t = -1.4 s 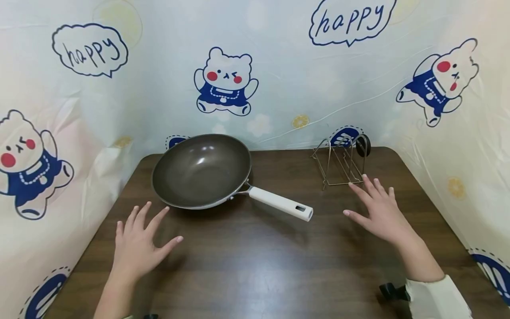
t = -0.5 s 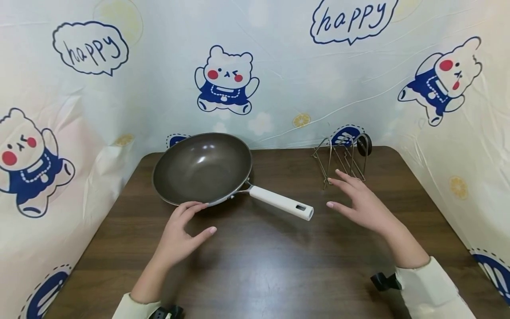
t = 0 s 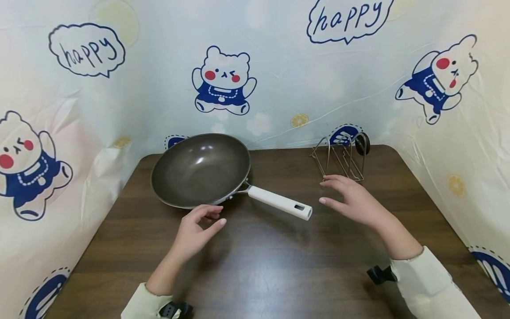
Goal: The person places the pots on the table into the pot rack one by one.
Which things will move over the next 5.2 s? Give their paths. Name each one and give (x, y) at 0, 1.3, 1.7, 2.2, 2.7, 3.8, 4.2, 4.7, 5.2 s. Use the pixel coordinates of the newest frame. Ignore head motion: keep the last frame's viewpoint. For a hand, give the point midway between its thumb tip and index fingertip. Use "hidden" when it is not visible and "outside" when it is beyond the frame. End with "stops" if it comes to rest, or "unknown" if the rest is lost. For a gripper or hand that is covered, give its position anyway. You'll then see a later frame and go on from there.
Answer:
white wok with dark interior and white handle: (202, 171) (202, 171) (203, 170) (202, 171) (208, 169) (232, 152) (245, 150) (259, 144) (264, 139)
left hand: (216, 216) (257, 194) (259, 201) (260, 209) (258, 215) (271, 223) (278, 224) (279, 216) (284, 213)
right hand: (314, 193) (292, 205) (291, 217) (288, 229) (285, 237) (284, 252) (290, 255) (293, 257) (299, 248)

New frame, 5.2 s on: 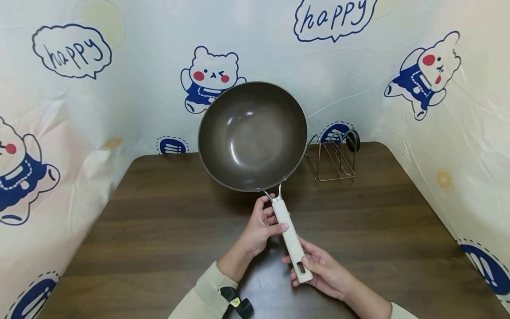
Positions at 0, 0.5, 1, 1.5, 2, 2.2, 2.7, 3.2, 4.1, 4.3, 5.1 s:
white wok with dark interior and white handle: (253, 138) (263, 135) (279, 132) (299, 124) (311, 114) (316, 112) (331, 102) (348, 90) (371, 80) (375, 78) (364, 101)
left hand: (274, 212) (280, 212) (292, 211) (303, 208) (313, 199) (318, 196) (328, 191) (334, 184) (343, 185) (344, 184) (340, 197)
right hand: (289, 247) (292, 249) (302, 250) (308, 251) (318, 242) (323, 238) (334, 232) (334, 224) (338, 223) (339, 222) (331, 234)

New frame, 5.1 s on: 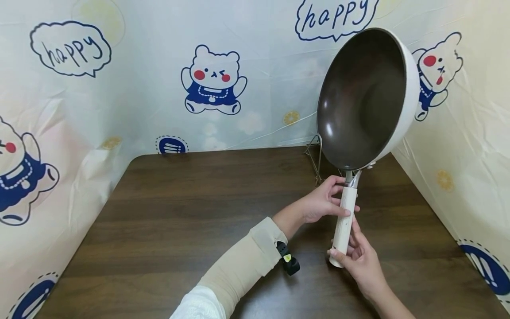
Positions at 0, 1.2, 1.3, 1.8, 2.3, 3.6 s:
white wok with dark interior and white handle: (367, 101) (342, 122) (339, 126) (333, 130) (333, 129) (325, 135)
left hand: (343, 198) (331, 213) (329, 214) (327, 214) (325, 212) (334, 211)
right hand: (334, 235) (325, 246) (324, 248) (322, 246) (323, 239) (336, 240)

